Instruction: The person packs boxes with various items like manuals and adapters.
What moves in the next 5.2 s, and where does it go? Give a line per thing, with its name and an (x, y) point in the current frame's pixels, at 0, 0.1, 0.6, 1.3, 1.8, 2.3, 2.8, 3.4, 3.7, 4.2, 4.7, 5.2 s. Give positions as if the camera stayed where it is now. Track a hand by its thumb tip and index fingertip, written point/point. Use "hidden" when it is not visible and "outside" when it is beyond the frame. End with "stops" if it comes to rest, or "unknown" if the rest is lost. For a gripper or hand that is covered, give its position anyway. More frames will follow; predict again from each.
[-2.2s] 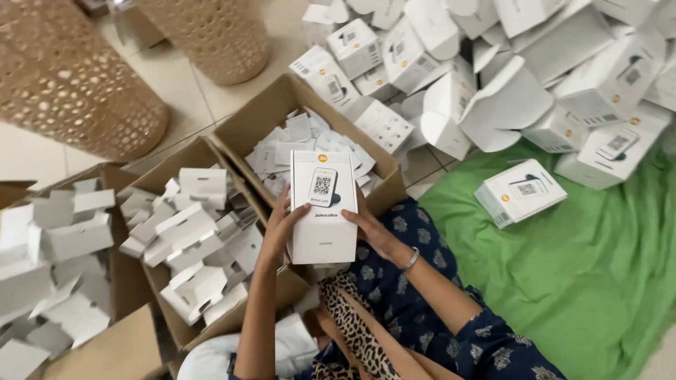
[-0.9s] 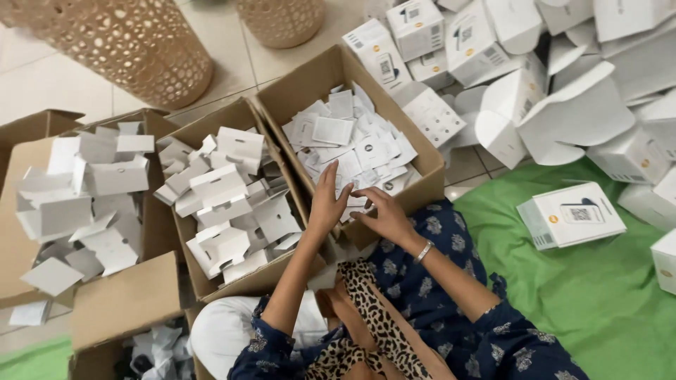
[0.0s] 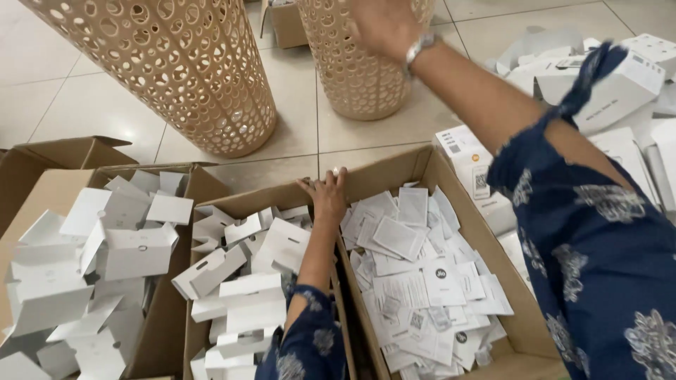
beige perforated plastic basket: (361, 61) (363, 51) (338, 37) (326, 85) (329, 79) (331, 95) stops
beige perforated plastic basket: (174, 69) (174, 69) (174, 69) (174, 69) (174, 69) (174, 69) (174, 69) (174, 69) (174, 69) (174, 69) (175, 89) (96, 114)
left hand: (343, 200)/(342, 170) (336, 198)/(341, 173) (339, 204)/(337, 180) (337, 230)/(326, 200) (332, 202)/(328, 178) (309, 230)/(304, 206) (285, 278)/(269, 255) (247, 273)/(225, 253) (199, 217)/(177, 197) (205, 215)/(176, 188) (201, 218)/(184, 207) (171, 212)/(164, 204)
right hand: (360, 32)/(353, 2) (355, 3)/(363, 4) (343, 75)/(337, 70) (370, 201)/(360, 185) (368, 194)/(356, 171) (350, 217)/(345, 190) (313, 318)/(317, 296) (268, 325)/(265, 301) (197, 267)/(181, 248) (162, 103)/(126, 81) (137, 46)/(151, 42) (146, 179)/(147, 178)

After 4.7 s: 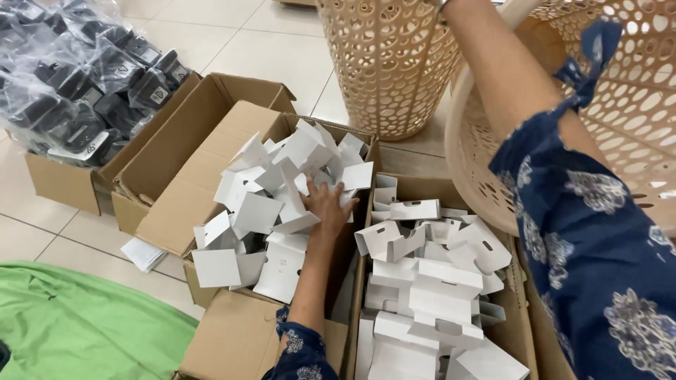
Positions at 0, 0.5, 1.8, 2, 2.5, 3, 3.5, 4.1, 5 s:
beige perforated plastic basket: (591, 111) (591, 111) (623, 98) (629, 105) (631, 108) (509, 197) stops
beige perforated plastic basket: (386, 61) (326, 67) (341, 66) (337, 72) (333, 75) (328, 88) (297, 206) stops
left hand: (355, 203)/(341, 186) (336, 189)/(331, 178) (386, 164)/(389, 140) (390, 165)/(389, 140) (389, 167)/(391, 136) (374, 185)/(376, 153) (295, 316)/(272, 285) outside outside
right hand: (389, 4)/(399, 3) (349, 150)/(348, 149) (499, 202)/(517, 179) (497, 205)/(517, 171) (490, 205)/(508, 169) (455, 209)/(471, 164) (318, 322)/(322, 273) outside outside

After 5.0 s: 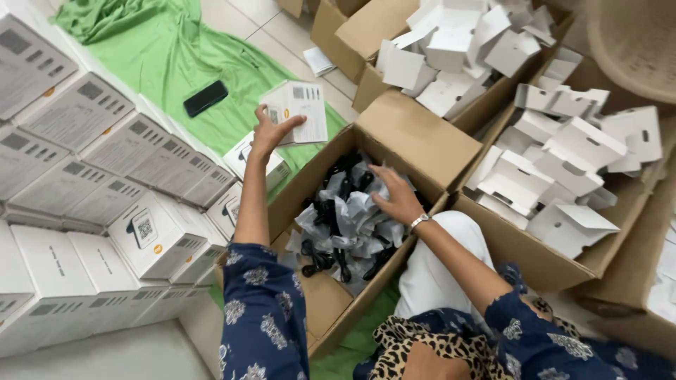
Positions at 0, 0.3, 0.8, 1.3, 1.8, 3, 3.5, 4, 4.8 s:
white product box with QR picture: (294, 112) (521, 151) outside (660, 277) outside outside outside outside (665, 286)
large white folded cardboard insert: hidden hidden hidden hidden hidden outside (527, 159) outside hidden
left hand: (305, 122)/(263, 105) (502, 198)/(481, 110) (639, 288)/(615, 254) (597, 242)/(581, 235) outside outside/(652, 254) (496, 175)/(469, 161) (497, 90)/(464, 65) (634, 240)/(650, 234)
right hand: (376, 200)/(371, 170) (534, 189)/(527, 169) outside outside outside outside (555, 182)/(535, 172) outside (627, 278)/(643, 255)

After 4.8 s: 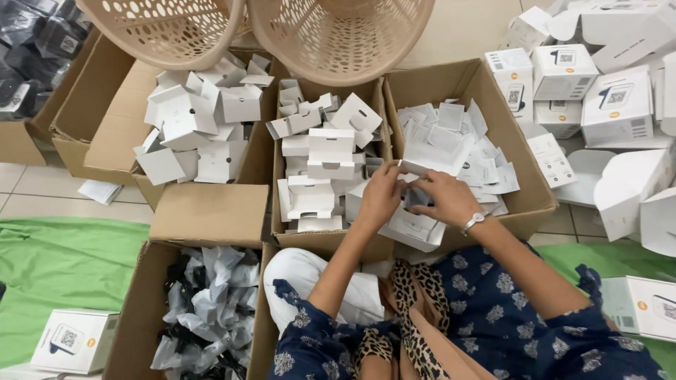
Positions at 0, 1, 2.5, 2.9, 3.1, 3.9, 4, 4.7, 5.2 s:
white product box with QR picture: (415, 211) (423, 224) (393, 218) (408, 210) (402, 206) (407, 206) (411, 204) (419, 214) (407, 192)
small white folded cardboard insert: hidden (404, 223) (404, 223) (405, 186) (399, 142) (351, 33) stops
white paper leaflets with QR code: hidden hidden hidden (406, 217) (406, 217) (406, 217) (406, 217) (404, 211) (439, 182)
left hand: (400, 182)/(404, 173) (393, 198)/(399, 187) (375, 182)/(366, 166) (379, 174)/(382, 168) (362, 172)/(369, 166) (386, 179)/(379, 166) (388, 183)/(385, 173) (390, 192)/(387, 173) (379, 187)/(360, 169)
right hand: (415, 209)/(412, 187) (418, 215)/(418, 199) (387, 195)/(388, 181) (416, 210)/(405, 196) (423, 171)/(409, 152) (394, 171)/(393, 164) (408, 208)/(395, 182) (414, 216)/(407, 207) (452, 171)/(459, 154)

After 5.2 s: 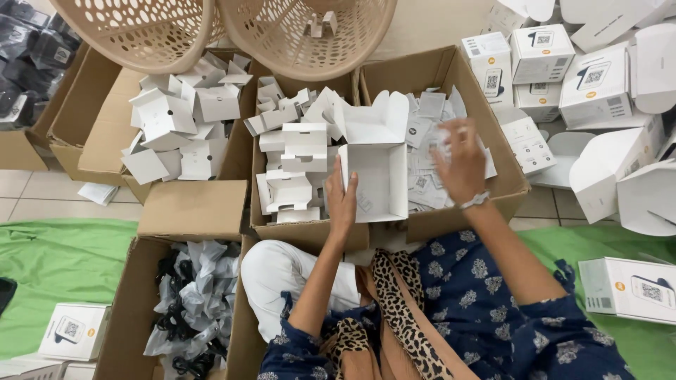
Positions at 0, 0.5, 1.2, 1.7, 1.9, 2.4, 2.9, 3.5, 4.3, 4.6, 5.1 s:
white product box with QR picture: (375, 177) (371, 180) (373, 168) (377, 179) (382, 179) (481, 192) outside hidden hidden hidden hidden
white paper leaflets with QR code: (411, 166) (450, 128) (450, 128) (450, 128) (450, 128) hidden hidden hidden hidden hidden hidden
white product box with QR picture: (74, 331) (74, 331) (74, 331) (74, 331) (74, 331) (74, 331) (74, 331) (74, 331) (74, 331) (74, 331) (91, 317)
left hand: (354, 174)/(337, 156) (353, 184)/(337, 172) (330, 110)/(347, 121) (346, 169)/(350, 154) (347, 170)/(345, 162) (472, 176)/(457, 151) outside (446, 172)/(435, 149) (128, 322)/(105, 327) (99, 323)/(65, 344) (124, 324)/(65, 298)
right hand: (424, 155)/(431, 137) (372, 192)/(369, 189) (406, 115)/(399, 114) (402, 172)/(398, 146) (417, 155)/(408, 149) (508, 201)/(507, 181) outside (468, 170)/(457, 153) (167, 321)/(155, 312) (125, 354)/(95, 333) (147, 322)/(116, 319)

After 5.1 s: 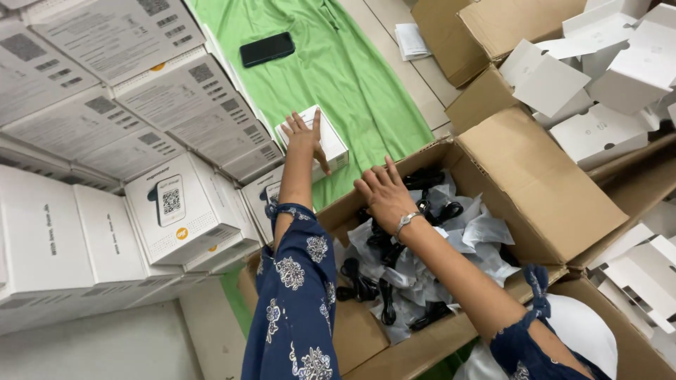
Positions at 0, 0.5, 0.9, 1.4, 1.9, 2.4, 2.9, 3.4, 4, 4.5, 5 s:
white product box with QR picture: (315, 140) (369, 92) outside outside outside outside outside outside outside stops
left hand: (326, 172)/(315, 107) (399, 123)/(362, 61) outside/(670, 191) outside outside outside outside outside outside outside outside
right hand: (369, 207)/(357, 180) (370, 214)/(355, 184) outside outside outside outside outside outside outside outside outside

